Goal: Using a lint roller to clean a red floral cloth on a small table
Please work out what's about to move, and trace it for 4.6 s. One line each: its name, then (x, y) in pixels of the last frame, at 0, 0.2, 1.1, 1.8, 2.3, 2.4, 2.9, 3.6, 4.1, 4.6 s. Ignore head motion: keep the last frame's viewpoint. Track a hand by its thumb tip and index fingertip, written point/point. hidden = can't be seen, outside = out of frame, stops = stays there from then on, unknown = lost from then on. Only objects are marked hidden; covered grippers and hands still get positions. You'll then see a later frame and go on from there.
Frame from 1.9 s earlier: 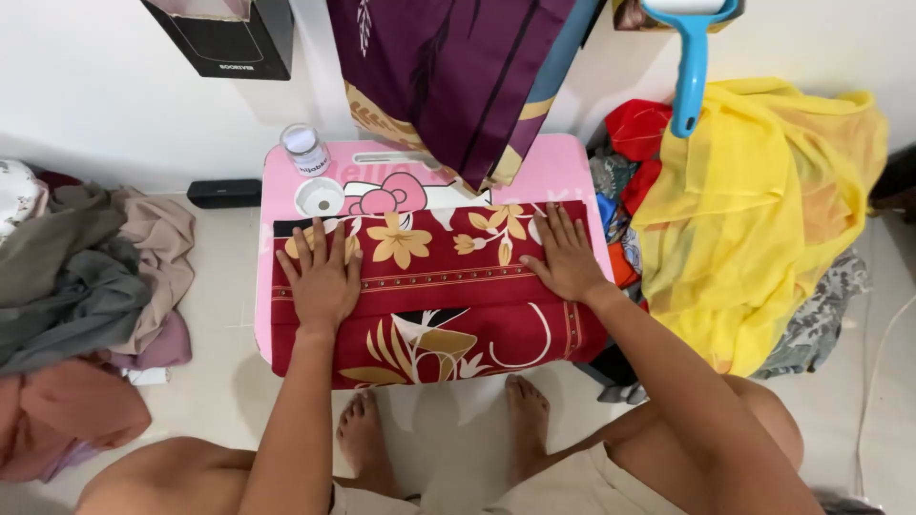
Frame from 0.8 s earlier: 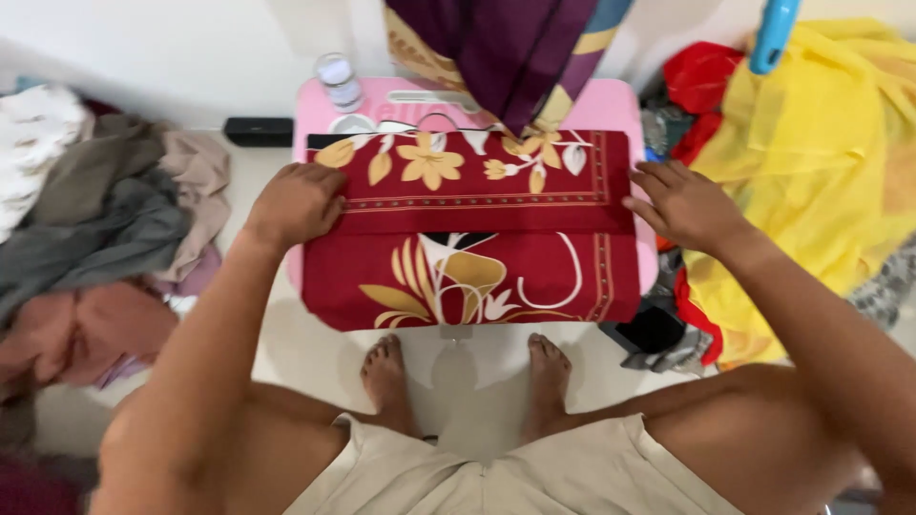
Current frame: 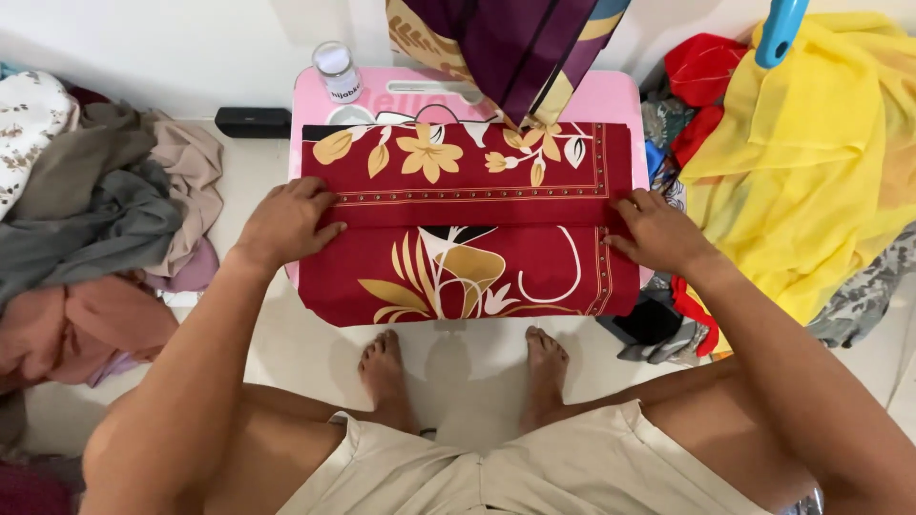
red floral cloth: (468, 223) (465, 224) (466, 223) (465, 223) (467, 225) (467, 227) (462, 227) (462, 231) (462, 233) (454, 237)
left hand: (338, 228)/(332, 199) (329, 229)/(320, 201) (314, 221)/(320, 210) (315, 226)/(316, 213) (336, 224)/(325, 207) (326, 219)/(323, 206) (308, 218)/(311, 210) (296, 233)/(304, 229) (297, 230)/(302, 210) (425, 179)/(434, 146)
right hand: (611, 241)/(618, 209) (617, 236)/(627, 202) (610, 223)/(610, 215) (618, 206)/(612, 203) (629, 182)/(624, 173) (629, 183)/(625, 173) (630, 215)/(624, 206) (621, 240)/(617, 237) (600, 225)/(600, 211) (483, 197)/(483, 156)

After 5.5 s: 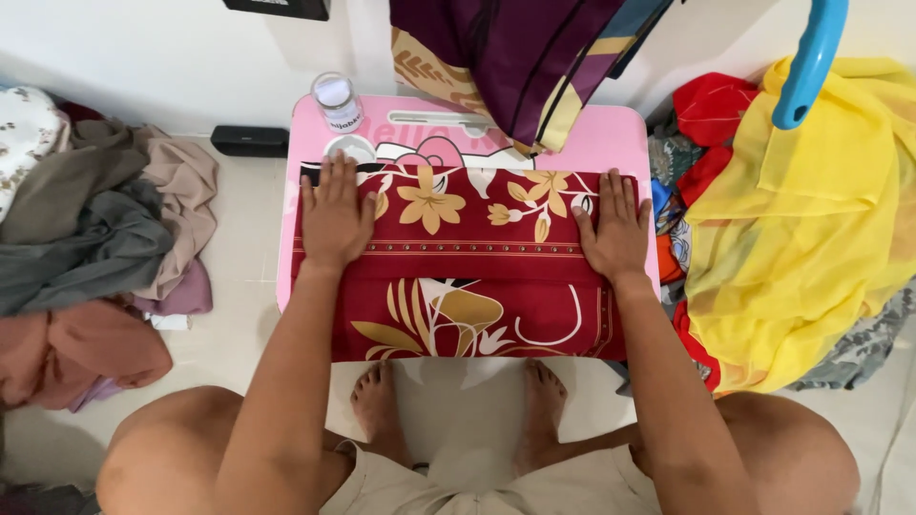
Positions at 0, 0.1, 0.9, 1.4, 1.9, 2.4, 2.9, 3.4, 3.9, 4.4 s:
red floral cloth: (465, 265) (467, 265) (476, 265) (471, 260) (475, 264) (474, 266) (472, 243) (470, 217) (466, 221) (465, 226)
left hand: (373, 195)/(352, 161) (366, 195)/(343, 162) (354, 195)/(316, 161) (289, 251)/(266, 254) (351, 338)/(334, 320) (326, 337)/(318, 324) (286, 274)/(281, 247) (285, 230)/(291, 202) (291, 183)/(294, 179) (302, 191)/(306, 183)
right hand: (575, 207)/(602, 176) (575, 206)/(605, 177) (601, 215)/(647, 177) (649, 269)/(677, 271) (610, 327)/(619, 318) (635, 329)/(646, 325) (671, 270)/(671, 272) (660, 239)/(646, 206) (626, 198)/(620, 206) (621, 201)/(623, 187)

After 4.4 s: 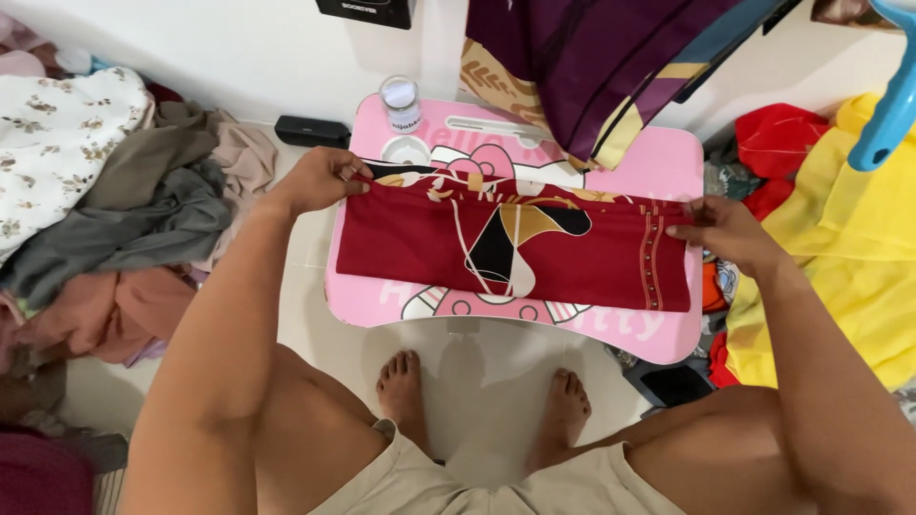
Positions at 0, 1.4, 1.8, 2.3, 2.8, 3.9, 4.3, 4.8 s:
red floral cloth: (512, 240) (507, 239) (505, 240) (504, 241) (508, 237) (508, 265) (507, 261) (508, 257)
left hand: (360, 191)/(363, 183) (350, 170)/(349, 174) (349, 174)/(351, 169) (354, 178)/(356, 173) (345, 186)/(347, 178) (331, 302)/(334, 295) (340, 274)/(335, 267) (344, 268)/(340, 258)
right hand: (676, 232)/(679, 218) (687, 231)/(692, 227) (675, 223)/(683, 212) (672, 224)/(674, 213) (689, 228)/(684, 215) (691, 343)/(659, 291) (679, 321)/(667, 305) (683, 308)/(675, 300)

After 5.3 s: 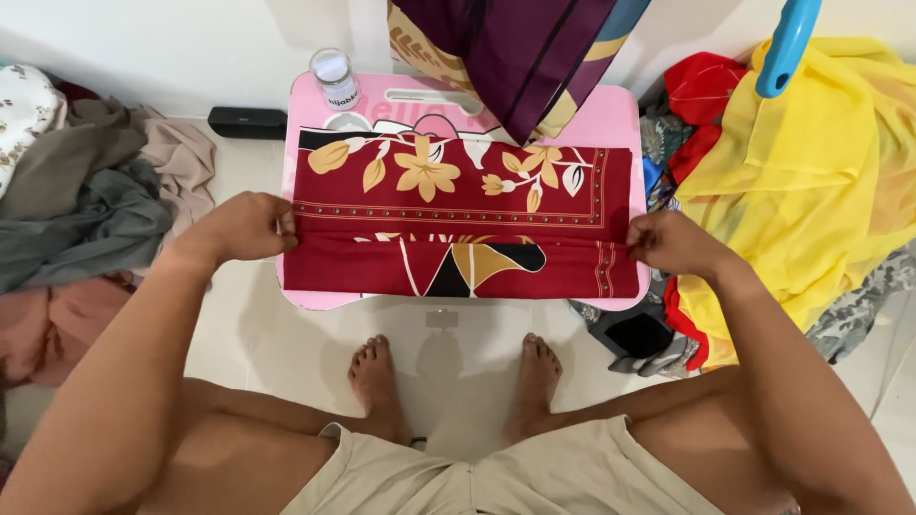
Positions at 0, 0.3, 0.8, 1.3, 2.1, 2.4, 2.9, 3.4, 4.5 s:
left hand: (295, 247)/(284, 241) (280, 250)/(274, 248) (370, 245)/(370, 215) (401, 244)/(404, 227) (414, 230)/(409, 219) (431, 248)/(416, 216) (373, 229)/(390, 203) (338, 225)/(363, 176) (317, 234)/(335, 168)
right hand: (634, 259)/(636, 254) (629, 265)/(624, 256) (556, 244)/(546, 240) (511, 246)/(510, 244) (459, 249)/(468, 235) (459, 236)/(464, 230) (527, 241)/(513, 213) (577, 230)/(564, 176) (592, 245)/(574, 179)

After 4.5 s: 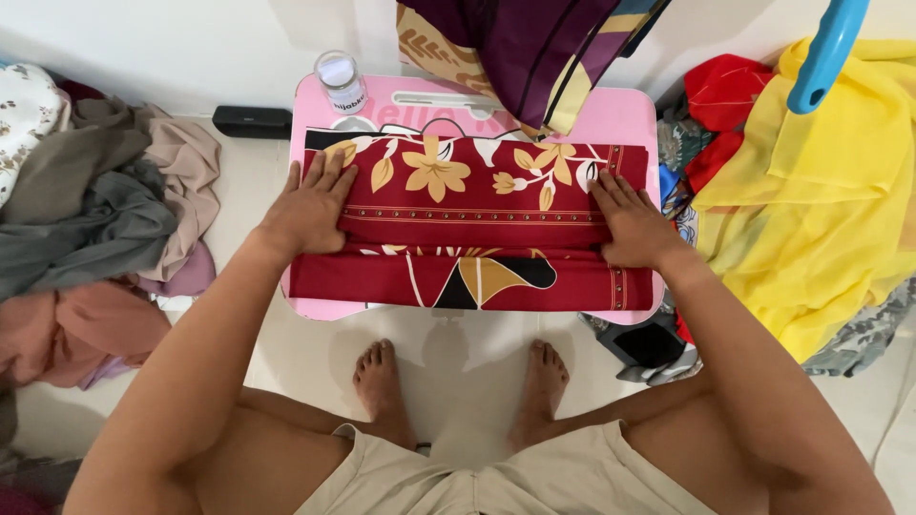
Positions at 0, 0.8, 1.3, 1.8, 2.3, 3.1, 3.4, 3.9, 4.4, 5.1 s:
red floral cloth: (472, 225) (474, 229) (474, 233) (477, 224) (469, 225) (476, 218) (476, 217) (476, 218) (477, 232) (484, 280)
left hand: (331, 235)/(350, 169) (328, 145)/(325, 122) (327, 140)/(321, 137) (404, 187)/(397, 143) (366, 225)/(347, 206) (330, 281)/(331, 263) (316, 294)/(315, 279) (315, 285)/(310, 281) (294, 316)/(288, 313) (279, 328)/(299, 315)
right hand: (610, 251)/(593, 184) (619, 161)/(617, 142) (626, 158)/(626, 154) (543, 184)/(562, 144) (603, 217)/(603, 216) (602, 282)/(600, 259) (612, 292)/(609, 276) (618, 271)/(620, 259) (659, 313)/(645, 300) (699, 353)/(687, 339)

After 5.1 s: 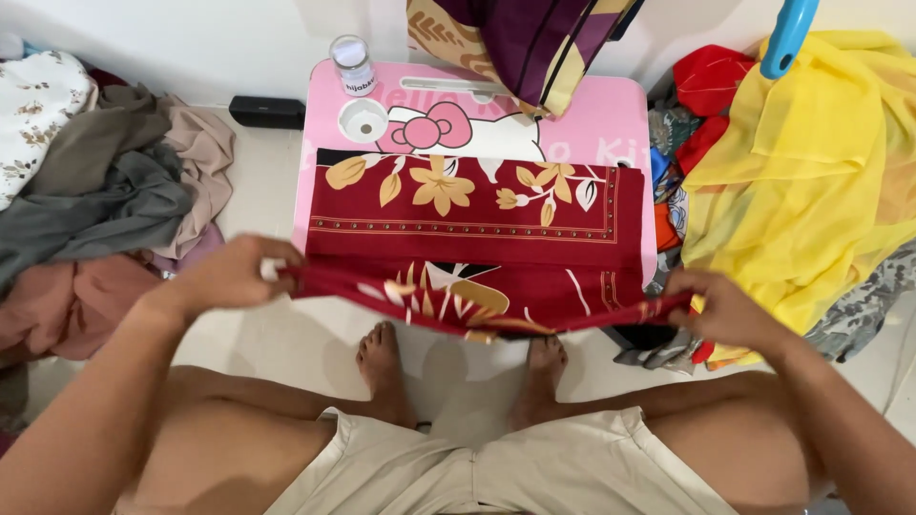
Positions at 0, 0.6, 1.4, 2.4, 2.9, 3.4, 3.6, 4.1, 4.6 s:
red floral cloth: (475, 248) (467, 222) (466, 223) (467, 219) (468, 221) (469, 213) (471, 210) (468, 223) (467, 222)
left hand: (281, 285)/(299, 276) (322, 169)/(322, 168) (310, 169)/(315, 160) (310, 161)/(315, 157) (310, 162)/(315, 161) (398, 172)/(400, 171) (444, 177)/(443, 169) (454, 175)/(454, 169) (454, 177)/(451, 163)
right hand: (681, 320)/(668, 307) (622, 201)/(625, 175) (626, 195)/(625, 184) (636, 195)/(635, 188) (631, 197)/(629, 189) (592, 179)/(589, 168) (541, 187)/(540, 182) (515, 184)/(515, 179) (515, 178)/(514, 175)

